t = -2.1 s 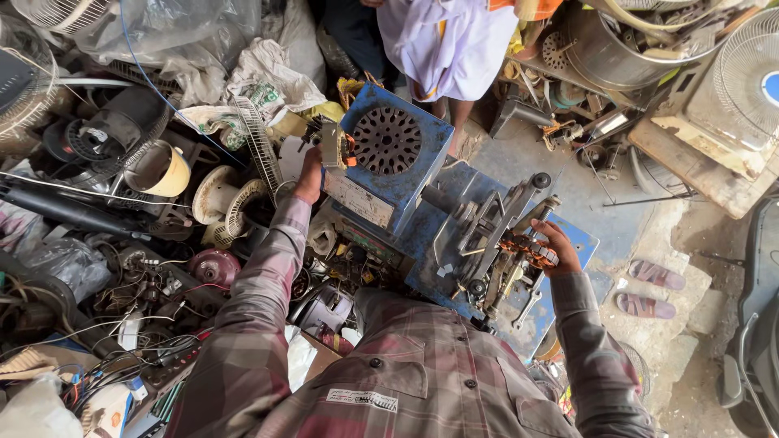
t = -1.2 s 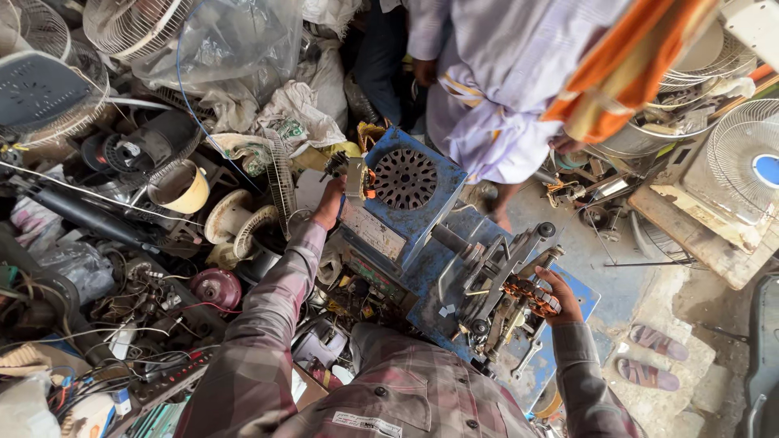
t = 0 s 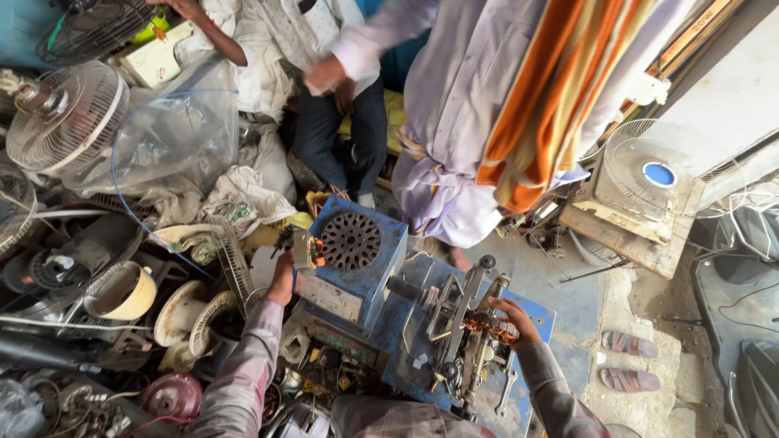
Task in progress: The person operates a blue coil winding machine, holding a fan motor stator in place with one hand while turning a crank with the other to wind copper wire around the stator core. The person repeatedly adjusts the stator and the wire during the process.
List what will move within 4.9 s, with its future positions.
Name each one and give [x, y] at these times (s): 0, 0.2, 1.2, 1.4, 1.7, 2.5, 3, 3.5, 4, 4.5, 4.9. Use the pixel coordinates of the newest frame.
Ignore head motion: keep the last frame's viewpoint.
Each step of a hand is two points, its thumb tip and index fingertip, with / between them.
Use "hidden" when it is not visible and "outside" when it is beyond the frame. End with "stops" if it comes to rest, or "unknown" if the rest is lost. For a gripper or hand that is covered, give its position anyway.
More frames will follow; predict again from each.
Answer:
round fan stator with copper windings: [491, 326] [494, 328] [499, 338] [500, 335] [504, 334] [511, 334] [528, 335] [539, 340] [553, 333] [546, 329] [535, 333]
left hand: [297, 241]/[313, 244] [297, 245]/[312, 246] [296, 251]/[313, 260] [300, 249]/[316, 256] [307, 249]/[322, 253] [316, 249]/[332, 253] [332, 251]/[346, 250] [342, 255]/[354, 252] [358, 248]/[367, 245] [350, 248]/[358, 246] [337, 250]/[349, 248]
right hand: [492, 297]/[488, 295] [497, 300]/[496, 297] [502, 311]/[502, 307] [502, 309]/[504, 306] [507, 308]/[508, 304] [518, 307]/[514, 303] [532, 309]/[529, 304] [546, 315]/[542, 309] [561, 307]/[556, 303] [553, 304]/[548, 301] [541, 307]/[538, 302]

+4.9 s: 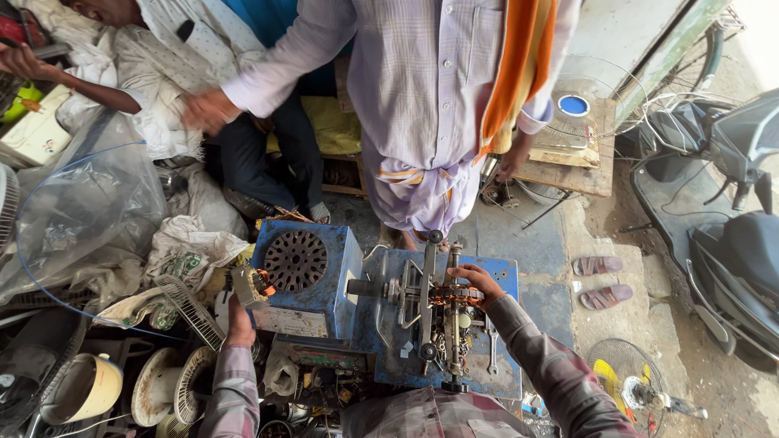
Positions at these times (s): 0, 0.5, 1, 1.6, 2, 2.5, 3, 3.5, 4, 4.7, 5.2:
round fan stator with copper windings: [456, 296] [454, 299] [459, 275] [460, 264] [463, 264] [463, 264] [463, 267] [466, 270] [465, 275] [463, 270] [462, 268]
left hand: [245, 284]/[260, 277] [244, 288]/[258, 281] [263, 257]/[276, 248] [284, 250]/[287, 246] [289, 252]/[290, 248] [289, 253]/[290, 250] [287, 256]/[290, 252] [289, 258]/[290, 254] [287, 261]/[290, 254] [410, 252]/[410, 245] [435, 261]/[448, 265]
right hand: [453, 271]/[454, 267] [451, 275]/[453, 271] [455, 252]/[453, 251] [454, 241]/[457, 239] [455, 241]/[458, 238] [457, 242]/[460, 240] [457, 244]/[460, 242] [460, 247]/[464, 245] [459, 251]/[463, 249] [450, 285]/[467, 281] [458, 283]/[474, 262]

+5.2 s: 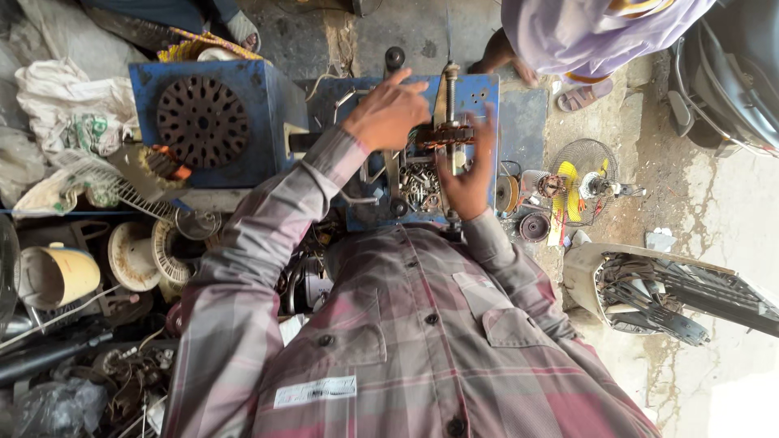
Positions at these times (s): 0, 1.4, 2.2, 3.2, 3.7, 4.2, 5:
round fan stator with copper windings: [446, 135] [461, 130] [447, 128] [442, 117] [431, 123] [432, 128] [426, 133]
left hand: [403, 120]/[422, 123] [432, 143]/[426, 144] [444, 89]/[435, 81] [435, 43]/[429, 41] [443, 53]/[432, 45] unknown
right hand: [440, 158]/[466, 124] [445, 159]/[449, 144] [479, 117]/[467, 117] [459, 107]/[447, 102] [432, 118]/[429, 117] [447, 63]/[427, 91] [404, 110]/[415, 86]

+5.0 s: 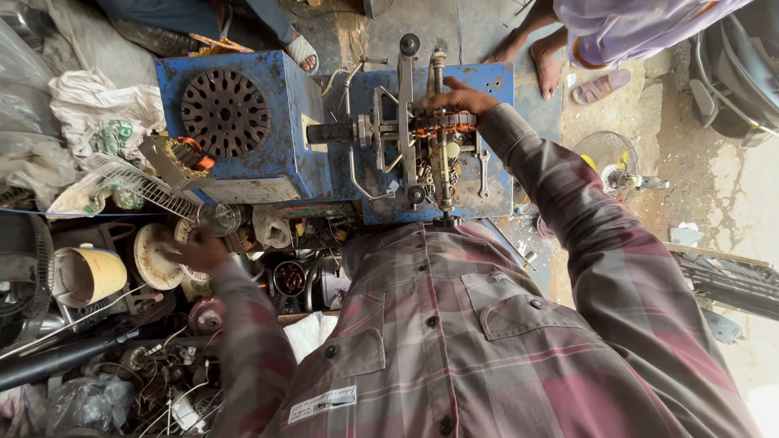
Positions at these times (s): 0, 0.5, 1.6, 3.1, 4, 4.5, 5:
left hand: [199, 204]/[155, 223] [353, 196]/[354, 199] [156, 161]/[175, 142] [158, 161]/[162, 143] [158, 160]/[169, 142] [158, 155]/[175, 137] [162, 129]/[195, 115]
right hand: [423, 101]/[432, 79] [420, 105]/[423, 82] [416, 107]/[423, 81] [425, 116]/[430, 94] [429, 112]/[433, 90] [427, 110]/[430, 88] [435, 88]/[418, 76]

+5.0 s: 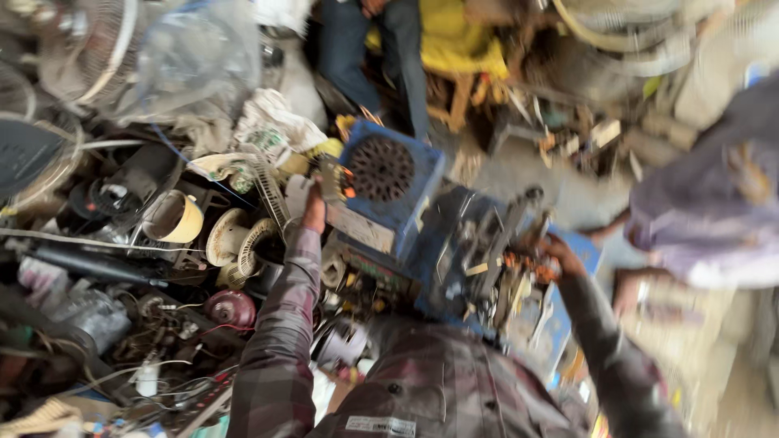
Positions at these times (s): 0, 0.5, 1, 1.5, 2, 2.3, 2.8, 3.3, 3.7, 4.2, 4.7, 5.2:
round fan stator with copper windings: [528, 264] [535, 253] [538, 249] [535, 250] [537, 251] [538, 253] [537, 255] [537, 257] [537, 257] [536, 260] [528, 268] [524, 270]
left hand: [315, 164]/[339, 165] [320, 159]/[341, 164] [324, 154]/[345, 159] [321, 157]/[344, 165] [322, 157]/[345, 168] [325, 158]/[345, 170] [324, 162]/[344, 168] [322, 164]/[344, 165] [321, 164]/[344, 165] [320, 161]/[344, 168] [309, 167]/[328, 161] [302, 171]/[317, 162]
right hand: [535, 238]/[522, 221] [536, 228]/[530, 223] [537, 221]/[530, 219] [534, 225]/[530, 221] [536, 228]/[533, 223] [538, 230]/[533, 226] [539, 233]/[536, 224] [537, 236]/[536, 226] [537, 236]/[536, 225] [537, 236]/[534, 226] [532, 247]/[537, 232] [527, 250]/[532, 234]

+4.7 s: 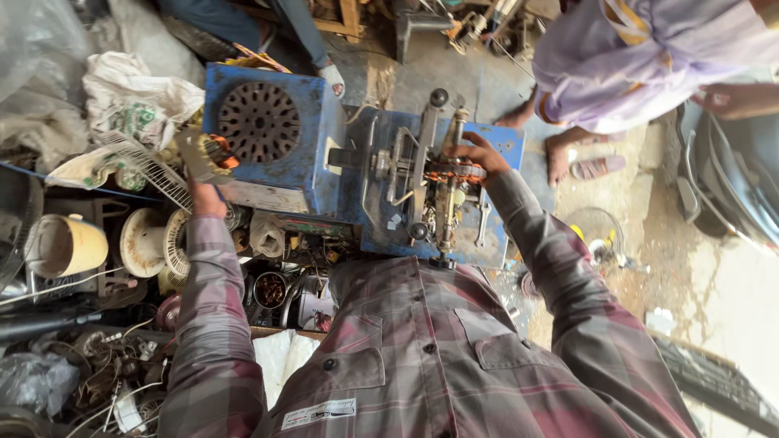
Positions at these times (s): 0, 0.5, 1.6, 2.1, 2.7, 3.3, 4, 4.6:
left hand: [186, 141]/[208, 126] [180, 148]/[197, 130] [184, 151]/[199, 135] [184, 152]/[200, 136] [184, 154]/[199, 138] [187, 154]/[202, 138] [183, 155]/[196, 138] [191, 155]/[182, 136]

